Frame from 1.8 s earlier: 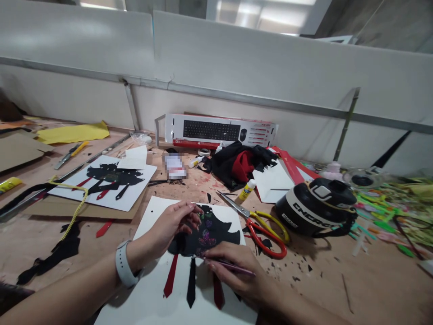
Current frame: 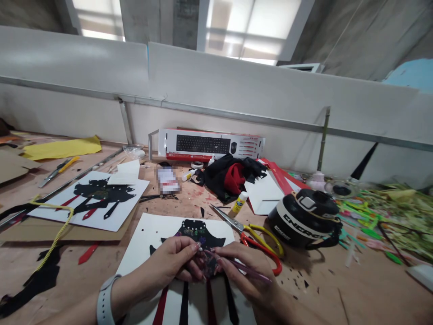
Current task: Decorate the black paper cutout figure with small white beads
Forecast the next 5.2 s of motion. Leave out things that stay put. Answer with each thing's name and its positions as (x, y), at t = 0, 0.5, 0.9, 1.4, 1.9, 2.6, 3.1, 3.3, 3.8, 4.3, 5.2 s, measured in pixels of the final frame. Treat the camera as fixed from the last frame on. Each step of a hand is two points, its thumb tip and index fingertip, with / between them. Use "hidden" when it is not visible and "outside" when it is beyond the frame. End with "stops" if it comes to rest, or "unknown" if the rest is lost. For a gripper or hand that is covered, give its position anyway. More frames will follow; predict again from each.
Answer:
pink tweezers: (240, 266) (243, 267) (243, 262) (242, 258) (238, 249) (234, 231) (217, 222) (217, 223) (218, 224) (218, 222) (222, 220)
left hand: (206, 243)/(204, 259) (205, 243)/(203, 258) (206, 242)/(203, 257) (209, 246)/(202, 260) (209, 245)/(203, 261) (191, 214)/(190, 225) (196, 203)/(191, 211) stops
right hand: (222, 262)/(213, 253) (224, 261)/(215, 253) (221, 257)/(214, 250) (221, 252)/(215, 248) (221, 245)/(218, 244) (219, 225)/(217, 225) (205, 220)/(203, 218) (205, 221)/(203, 218) (206, 222)/(203, 220) (206, 219)/(205, 218) (209, 215)/(207, 217)

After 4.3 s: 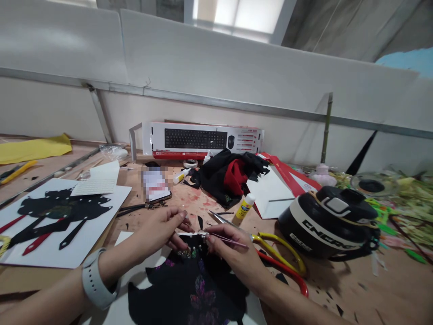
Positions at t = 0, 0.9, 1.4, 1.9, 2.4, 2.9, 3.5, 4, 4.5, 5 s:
pink tweezers: (223, 238) (227, 236) (226, 237) (226, 238) (225, 238) (225, 241) (225, 242) (225, 242) (231, 240) (237, 251)
left hand: (194, 212)/(189, 223) (193, 214)/(188, 225) (191, 216)/(185, 226) (192, 217)/(184, 226) (193, 217)/(185, 226) (195, 217)/(184, 227) (192, 217)/(184, 226) (190, 217)/(184, 226) (186, 208)/(183, 218) (196, 222)/(195, 232)
right hand: (207, 236)/(204, 234) (210, 230)/(206, 231) (210, 231)/(206, 232) (209, 232)/(205, 233) (210, 232)/(204, 233) (210, 235)/(203, 234) (209, 235)/(202, 235) (209, 237)/(202, 237) (213, 233)/(208, 232) (219, 246)/(213, 236)

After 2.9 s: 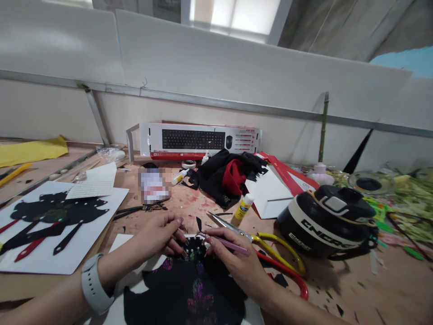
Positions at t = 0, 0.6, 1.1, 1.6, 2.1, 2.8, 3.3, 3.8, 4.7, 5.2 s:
pink tweezers: (224, 242) (224, 243) (223, 244) (230, 241) (235, 252) (228, 252) (231, 251) (231, 243) (232, 247) (232, 261)
left hand: (193, 218)/(182, 229) (190, 219)/(182, 228) (188, 219)/(182, 228) (184, 210)/(181, 220) (194, 224)/(193, 233) (199, 231)/(201, 242) (198, 234)/(198, 246) (201, 234)/(194, 249) (199, 237)/(197, 249) (201, 238)/(193, 250)
right hand: (208, 236)/(201, 236) (207, 237)/(201, 236) (207, 238)/(200, 239) (211, 234)/(206, 233) (218, 248)/(211, 237) (213, 250)/(204, 240) (212, 248)/(203, 242) (213, 237)/(207, 235) (212, 242)/(205, 241) (213, 260)/(202, 256)

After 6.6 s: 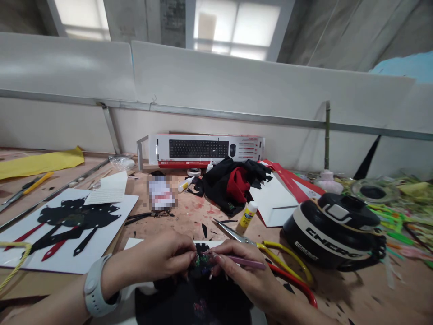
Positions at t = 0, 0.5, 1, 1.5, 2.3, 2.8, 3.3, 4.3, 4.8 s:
pink tweezers: (237, 260) (237, 257) (228, 239) (212, 227) (225, 237) (223, 238) (226, 240) (226, 258) (227, 253)
left hand: (195, 257)/(195, 271) (191, 246)/(189, 258) (184, 226)/(181, 232) (183, 221)/(188, 225) (186, 216)/(194, 217) (186, 217)/(194, 223) (185, 218)/(190, 226) (190, 222)/(192, 228) (194, 234)/(195, 228)
right hand: (215, 257)/(208, 257) (215, 250)/(211, 253) (209, 230)/(205, 236) (211, 219)/(209, 224) (212, 233)/(208, 230) (211, 233)/(208, 231) (211, 238)/(206, 235) (208, 257)/(194, 252) (208, 249)/(199, 249)

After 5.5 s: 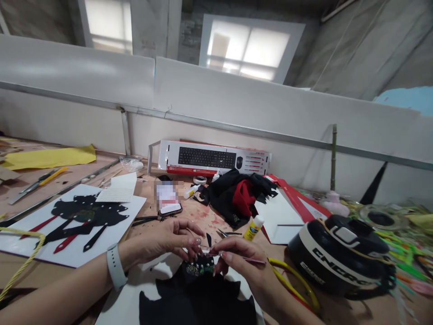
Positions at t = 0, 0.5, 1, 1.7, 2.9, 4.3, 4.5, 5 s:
pink tweezers: (237, 256) (238, 259) (238, 268) (240, 248) (254, 255) (248, 254) stops
left hand: (200, 243)/(203, 234) (196, 251)/(200, 239) (193, 258)/(198, 244) (190, 256)/(200, 238) (195, 237)/(204, 216) (200, 243)/(204, 221) stops
right hand: (221, 252)/(213, 251) (221, 254)/(213, 252) (217, 264)/(209, 264) (223, 246)/(220, 240) (230, 244)/(227, 235) (228, 244)/(224, 238) stops

